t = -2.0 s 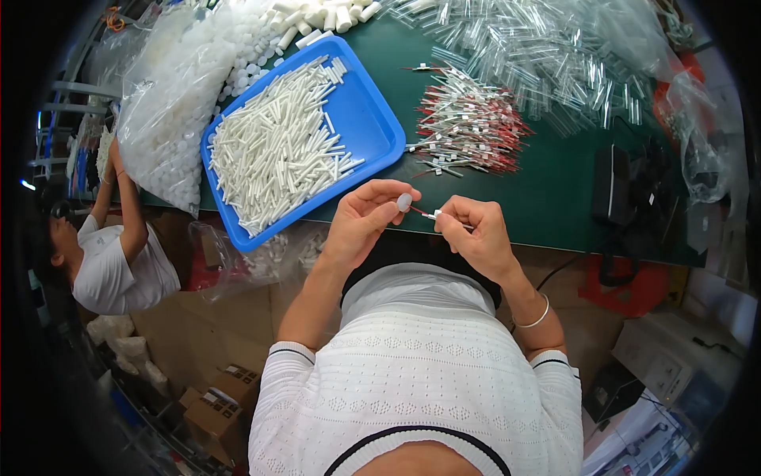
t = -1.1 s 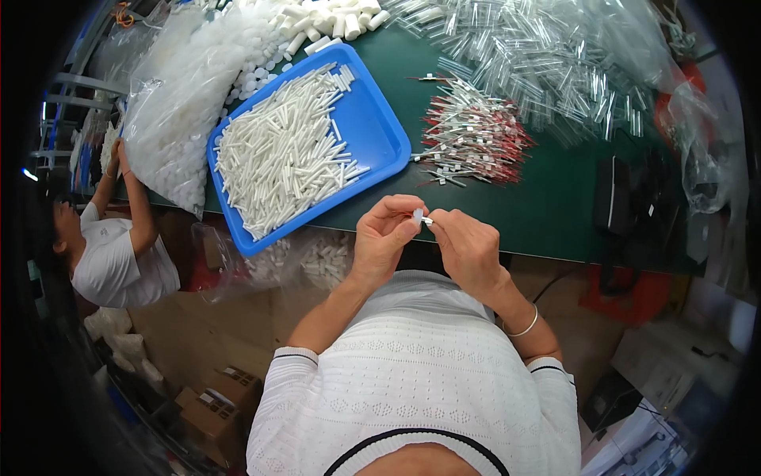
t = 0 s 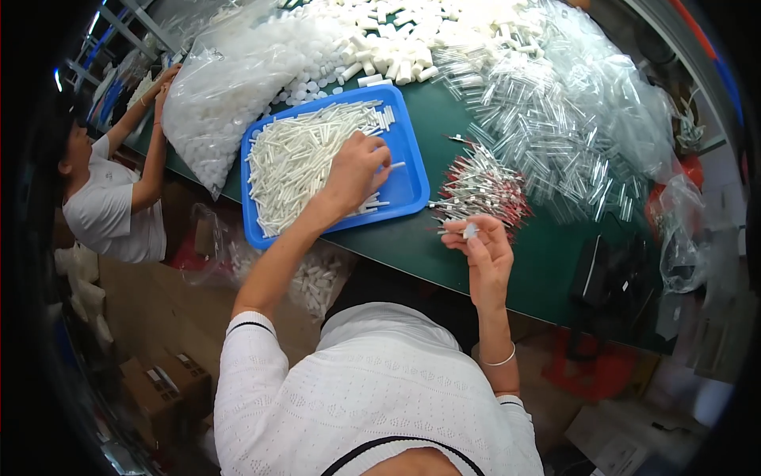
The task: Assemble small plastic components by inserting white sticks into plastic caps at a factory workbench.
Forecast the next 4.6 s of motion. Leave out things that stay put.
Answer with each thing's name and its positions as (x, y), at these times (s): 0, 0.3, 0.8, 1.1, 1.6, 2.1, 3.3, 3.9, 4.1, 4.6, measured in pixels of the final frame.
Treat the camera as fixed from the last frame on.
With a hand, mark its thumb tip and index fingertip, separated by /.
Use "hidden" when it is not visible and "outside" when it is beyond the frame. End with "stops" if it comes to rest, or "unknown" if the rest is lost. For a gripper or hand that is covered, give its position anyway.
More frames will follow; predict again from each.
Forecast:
translucent round cap: (471, 231) (481, 218) (446, 221) (447, 224) (465, 221) (461, 210) (441, 225) hidden hidden hidden
red-wired component: (457, 232) (466, 216) (437, 223) (439, 224) (456, 218) (450, 205) hidden hidden hidden hidden
thin white stick: (394, 167) (433, 215) (426, 220) (431, 222) (439, 213) (439, 201) (417, 224) hidden hidden hidden
white foam cylinder: hidden hidden hidden hidden hidden (430, 212) (416, 221) (426, 208) (430, 219) (475, 205)
left hand: (389, 170)/(383, 166) (424, 225)/(434, 209) (417, 223)/(423, 213) (424, 226)/(431, 220) (370, 83)/(362, 84) (418, 225)/(423, 203) (399, 229)/(407, 217) (415, 135)/(418, 138) (445, 91)/(450, 90) (441, 158)/(446, 150)
right hand: (467, 239)/(464, 221) (483, 225)/(482, 201) (445, 228)/(447, 223) (438, 232)/(441, 224) (462, 230)/(465, 206) (471, 212)/(457, 201) (447, 225)/(440, 215) (433, 221)/(439, 207) (438, 231)/(444, 216) (477, 222)/(485, 204)

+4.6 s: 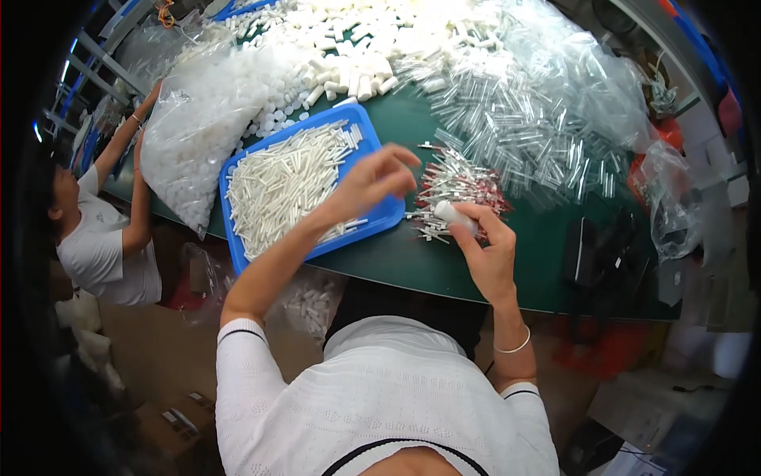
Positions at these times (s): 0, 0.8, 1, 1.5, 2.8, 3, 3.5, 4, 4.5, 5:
translucent round cap: hidden (414, 264) (411, 271) (406, 274) (414, 275) (408, 281) (401, 290) hidden hidden hidden
white foam cylinder: (447, 212) (404, 265) (400, 271) (392, 275) (400, 287) (399, 289) (392, 302) hidden hidden hidden
clear plastic tube: (407, 170) (398, 265) (397, 271) (391, 275) (400, 287) (399, 289) (392, 302) hidden hidden hidden
pile of red-wired components: (460, 187) (460, 187) (460, 187) (460, 187) (460, 187) (460, 187) (460, 187) (460, 187) (472, 203) (473, 197)
left hand: (407, 171)/(413, 161) (403, 267)/(412, 267) (395, 264)/(396, 273) (398, 281)/(393, 272) (401, 263)/(399, 302) (397, 262)/(405, 296) (384, 279)/(403, 309) (295, 315)/(287, 302) (458, 248)/(475, 173) (474, 236)/(480, 179)
right hand: (452, 228)/(457, 209) (416, 272)/(421, 264) (414, 273)/(418, 270) (412, 278)/(405, 262) (416, 280)/(413, 276) (413, 277)/(412, 273) (404, 293)/(400, 284) (491, 245)/(515, 218) (496, 199)/(501, 204) (483, 190)/(498, 192)

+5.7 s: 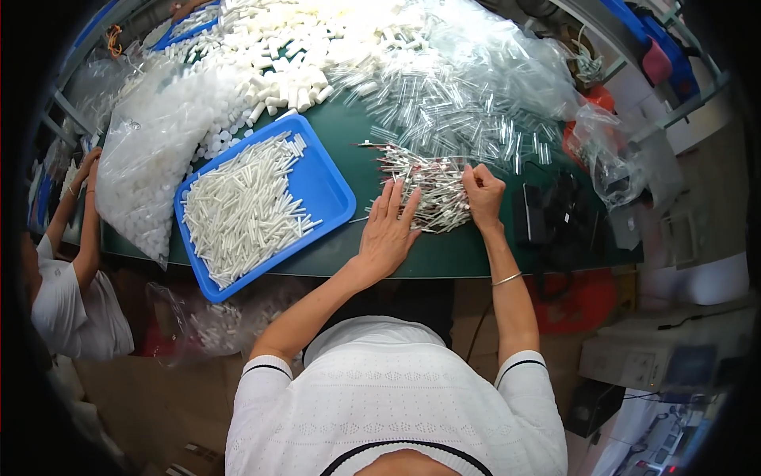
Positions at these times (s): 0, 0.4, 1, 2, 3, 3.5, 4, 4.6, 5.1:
pile of red-wired components: (433, 190) (425, 191) (420, 191) (413, 183) stops
translucent round cap: hidden hidden hidden (250, 133) (348, 233) (350, 236) (360, 248) (357, 256) (381, 229)
red-wired component: hidden hidden hidden (472, 209) (385, 243) (382, 253) (372, 250) (368, 263) (372, 240)
left hand: (417, 233)/(420, 190) (424, 261)/(438, 241) (432, 241)/(447, 203) (251, 142)/(251, 138) (335, 235)/(347, 220) (338, 238)/(349, 224) (352, 251)/(358, 234) (355, 260)/(355, 245) (299, 202)/(296, 197)
right hand: (466, 167)/(475, 183) (439, 173)/(444, 173) (478, 202)/(477, 197) (485, 213)/(484, 213) (382, 242)/(385, 244) (379, 254)/(383, 252) (374, 255)/(378, 252) (365, 266)/(358, 260) (385, 229)/(373, 221)

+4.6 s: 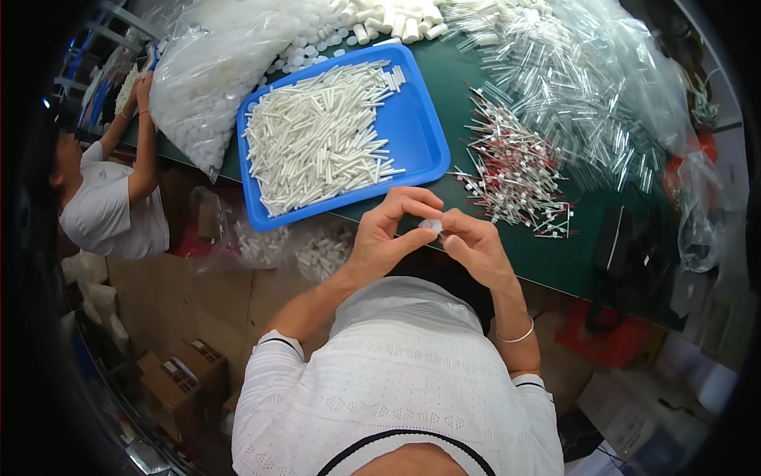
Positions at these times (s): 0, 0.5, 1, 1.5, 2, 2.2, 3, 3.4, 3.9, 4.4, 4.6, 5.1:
translucent round cap: (432, 226) (468, 204) (491, 184) (453, 202) (481, 192) (476, 200) (479, 187) (476, 191) (470, 199) hidden hidden hidden
red-wired component: (441, 236) (454, 213) (470, 189) (445, 202) (471, 189) (466, 202) (470, 187) (466, 190) hidden hidden hidden hidden
thin white stick: hidden hidden (438, 193) (438, 201) (453, 186) (446, 201) (452, 182) (451, 185) hidden hidden hidden hidden
white foam cylinder: hidden hidden hidden hidden hidden (351, 34) (451, 195) (442, 194) (450, 194) (498, 195) (512, 191) (467, 215)
clear plastic tube: hidden hidden hidden hidden hidden hidden hidden hidden hidden hidden (481, 83) (446, 210)
left hand: (429, 232)/(434, 215) (381, 143)/(378, 137) (432, 200)/(439, 190) (427, 204)/(433, 196) (363, 32)/(348, 35) (359, 38)/(345, 38) (436, 204)/(436, 184) (427, 203)/(430, 183) (436, 203)/(441, 184) (491, 96)/(495, 92) (482, 96)/(481, 79) (450, 221)/(462, 205)
right hand: (437, 239)/(431, 229) (473, 207)/(461, 192) (499, 191)/(485, 169) (451, 201)/(454, 204) (476, 203)/(479, 177) (478, 208)/(477, 184) (487, 190)/(475, 180) (485, 193)/(472, 183) (466, 211)/(473, 190) (502, 204)/(508, 186) (514, 204)/(520, 183) (480, 224)/(481, 207)

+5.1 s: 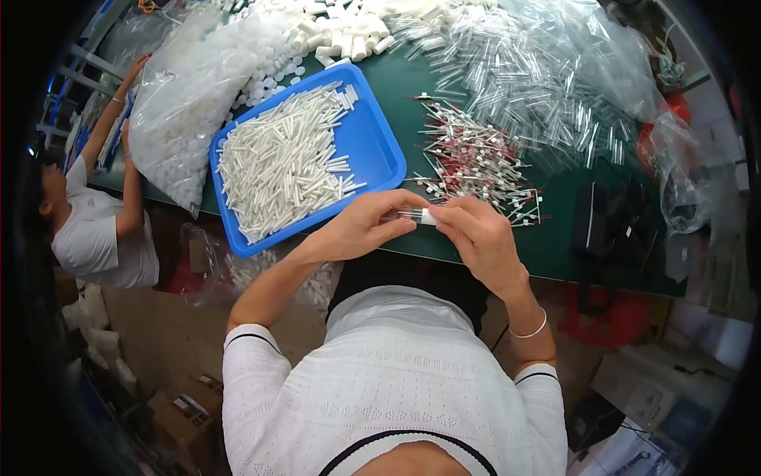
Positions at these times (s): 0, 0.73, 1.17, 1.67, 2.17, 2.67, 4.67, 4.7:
white foam cylinder: (428, 217) (408, 239) (401, 247) (398, 252) hidden hidden hidden hidden
clear plastic tube: (409, 215) (405, 239) (400, 247) (398, 252) (342, 282) hidden hidden hidden
translucent round cap: hidden hidden hidden hidden hidden hidden (358, 145) (363, 161)
red-wired component: hidden hidden hidden hidden hidden (423, 186) (414, 208) (410, 213)
left hand: (414, 225)/(424, 208) (406, 237)/(400, 236) (407, 256)/(404, 240) (398, 230)/(408, 268) (341, 273)/(350, 266) (386, 233)/(387, 219) (341, 140)/(357, 129) (348, 161)/(366, 149)
right hand: (443, 223)/(440, 207) (419, 246)/(420, 239) (418, 249)/(413, 236) (412, 242)/(404, 226) (442, 205)/(439, 194) (435, 188)/(436, 183) (418, 216)/(424, 222) (417, 220)/(424, 226)

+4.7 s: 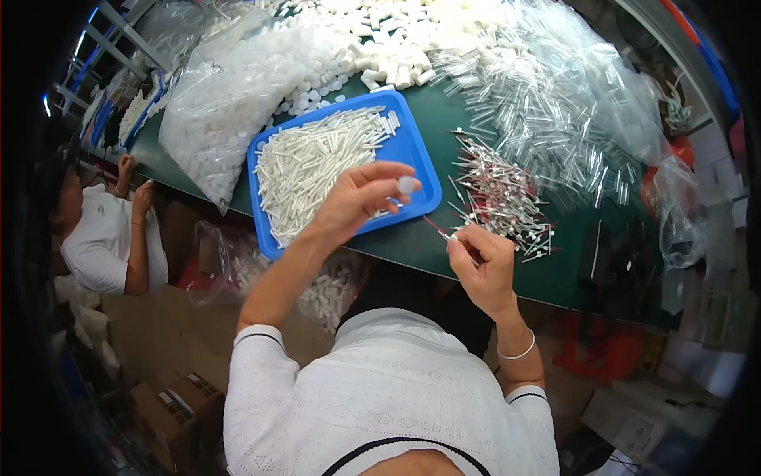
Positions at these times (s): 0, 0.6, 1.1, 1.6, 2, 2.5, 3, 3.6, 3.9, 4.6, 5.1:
translucent round cap: (407, 184) (419, 258) (420, 287) (428, 284) (456, 249) (477, 221) (456, 232) (484, 211) (480, 218) (466, 225) (459, 234)
red-wired component: (446, 236) (448, 275) (431, 288) (440, 272) (446, 260) (458, 225) (447, 232) (475, 212) (471, 222) (458, 224) (452, 234)
thin white stick: hidden hidden hidden hidden hidden (430, 232) (440, 232) (460, 215) (455, 225) (446, 218) (440, 231)
white foam cylinder: hidden hidden hidden hidden hidden hidden hidden hidden (363, 74) (436, 230) (433, 237)
left hand: (394, 183)/(409, 174) (409, 261)/(420, 243) (415, 296)/(420, 275) (424, 289)/(431, 273) (378, 189)/(376, 184) (425, 240)/(431, 230) (432, 237)/(434, 228) (365, 84)/(355, 87) (365, 84)/(352, 79) (424, 241)/(429, 228) (424, 232)/(428, 220)
right hand: (452, 242)/(457, 249) (452, 276)/(461, 282) (428, 292)/(429, 287) (429, 287)/(417, 287) (455, 250)/(447, 240) (484, 224)/(475, 206) (465, 231)/(460, 217) (482, 221)/(482, 199) (481, 224)/(477, 205) (475, 221)/(461, 217) (469, 231)/(455, 228)

